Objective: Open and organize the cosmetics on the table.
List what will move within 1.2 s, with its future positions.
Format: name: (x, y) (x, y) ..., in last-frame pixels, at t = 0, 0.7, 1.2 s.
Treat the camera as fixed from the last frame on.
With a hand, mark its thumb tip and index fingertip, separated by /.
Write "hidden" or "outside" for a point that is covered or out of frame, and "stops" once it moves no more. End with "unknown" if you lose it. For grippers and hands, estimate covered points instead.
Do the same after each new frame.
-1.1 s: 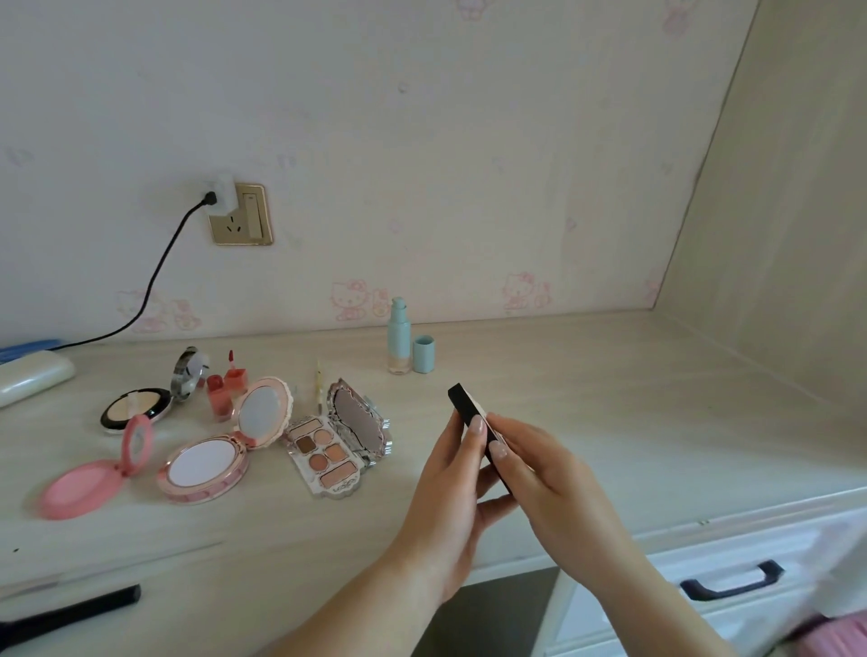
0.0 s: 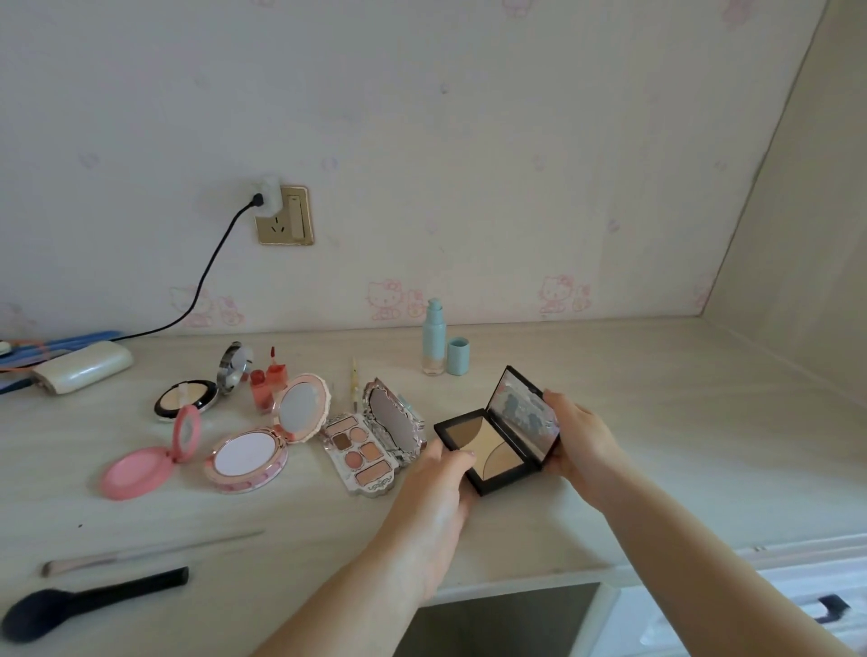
left hand: (472, 461)/(484, 448) (490, 443)/(479, 440) (494, 433)/(444, 409)

